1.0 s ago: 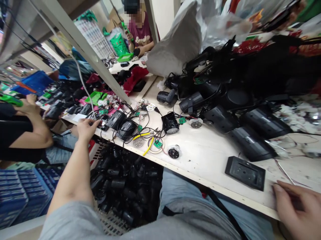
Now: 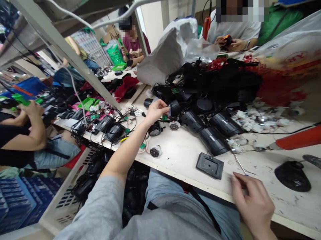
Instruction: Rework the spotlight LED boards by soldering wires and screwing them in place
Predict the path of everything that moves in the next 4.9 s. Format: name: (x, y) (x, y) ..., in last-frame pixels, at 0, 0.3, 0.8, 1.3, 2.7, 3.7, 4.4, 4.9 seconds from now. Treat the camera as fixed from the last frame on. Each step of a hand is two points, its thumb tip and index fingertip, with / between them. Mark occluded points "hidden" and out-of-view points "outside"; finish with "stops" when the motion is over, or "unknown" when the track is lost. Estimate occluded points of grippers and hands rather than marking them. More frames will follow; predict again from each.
left hand: (169, 109)/(166, 109) (184, 98)/(174, 100) (179, 98)/(169, 101) (153, 83)/(148, 85) (131, 130)/(132, 130) (128, 139)/(133, 136) (132, 133)/(134, 133) (134, 125)/(133, 119)
right hand: (234, 177)/(232, 175) (235, 177)/(233, 175) (235, 178)/(231, 176) (229, 157)/(232, 153) unknown

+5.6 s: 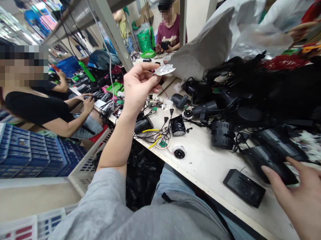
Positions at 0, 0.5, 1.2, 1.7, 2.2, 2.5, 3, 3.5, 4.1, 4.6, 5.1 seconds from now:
round white LED board with wired green driver and cord: (165, 69) (177, 101) (208, 61) outside (264, 63) (263, 92) (261, 128) (223, 157) (235, 169) (231, 166) (241, 180)
small white and silver motor: hidden hidden (184, 50) (197, 71) (209, 90) (215, 93) hidden hidden hidden hidden hidden
left hand: (160, 77)/(157, 68) (181, 99)/(177, 96) (156, 122)/(152, 108) (165, 114)/(167, 112) (152, 109)/(154, 110) (151, 103)/(152, 104) (156, 144)/(156, 144) (193, 201)/(196, 203) (182, 124)/(192, 123) unknown
right hand: (269, 167)/(286, 150) (162, 109)/(165, 95) (238, 2)/(190, 15) outside/(250, 4) (228, 57)/(231, 66) (234, 64)/(240, 72) (259, 133)/(259, 140) (229, 167)/(231, 172) (237, 176)/(234, 181) (234, 177)/(231, 176) (248, 192)/(237, 184)

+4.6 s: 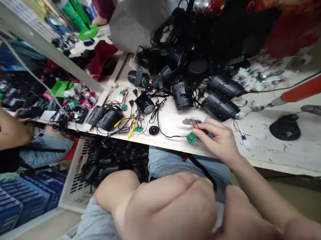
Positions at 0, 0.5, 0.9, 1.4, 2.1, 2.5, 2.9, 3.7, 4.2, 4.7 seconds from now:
round white LED board with wired green driver and cord: (190, 122) (198, 131) (206, 132) (211, 133) (213, 127) (210, 127) stops
orange electric screwdriver: (303, 91) (303, 91) (303, 91) (303, 91) (303, 91) (303, 91) (303, 91) outside hidden hidden
black rectangular support block: (207, 133) (207, 133) (207, 133) (207, 133) (212, 126) (210, 126) (211, 129) stops
right hand: (193, 130)/(192, 130) (205, 136)/(198, 134) (216, 136)/(208, 136) (217, 144)/(211, 143) (228, 139)/(224, 135) (219, 129)/(218, 125) (235, 127)/(236, 122) (270, 102)/(320, 87) (297, 114)/outside unknown

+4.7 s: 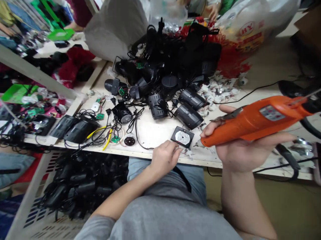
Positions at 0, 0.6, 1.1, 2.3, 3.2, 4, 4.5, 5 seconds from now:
orange electric screwdriver: (253, 121) (245, 119) (255, 116) hidden (272, 91) stops
grey and black soldering iron: (287, 155) (287, 155) (287, 155) (287, 155) (234, 186) (218, 178) stops
left hand: (180, 150)/(177, 150) (179, 146)/(179, 142) (180, 146)/(179, 142) (209, 126)/(208, 128) (176, 146)/(175, 149) stops
right hand: (306, 131)/(214, 107) (274, 130)/(218, 113) (279, 122)/(237, 114) unknown

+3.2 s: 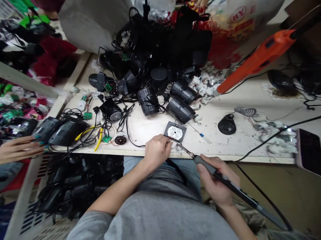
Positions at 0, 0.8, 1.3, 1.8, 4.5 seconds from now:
grey and black soldering iron: (223, 179) (209, 172) (208, 172) (207, 172) (294, 210)
small white and silver motor: (179, 148) (179, 148) (179, 148) (179, 148) (191, 116)
left hand: (169, 142)/(168, 145) (170, 142)/(169, 145) (169, 142)/(168, 145) (169, 142)/(168, 145) (201, 119)/(188, 111)
right hand: (200, 163)/(201, 157) (189, 154)/(189, 151) (189, 156)/(189, 152) (188, 155)/(187, 151) (250, 180)/(260, 175)

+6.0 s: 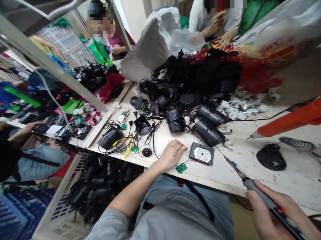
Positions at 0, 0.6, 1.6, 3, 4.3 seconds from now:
grey and black soldering iron: (273, 208) outside (317, 216) (302, 215) outside
small white and silver motor: (184, 147) (180, 145) (200, 168) stops
left hand: (185, 146)/(186, 151) (179, 140)/(175, 139) (204, 163)/(197, 163) (201, 162)/(198, 165) (201, 161)/(198, 164)
right hand: (250, 188)/(251, 183) (298, 186)/(300, 182) (289, 186)/(289, 181) (280, 184)/(283, 180) (293, 183)/(295, 184)

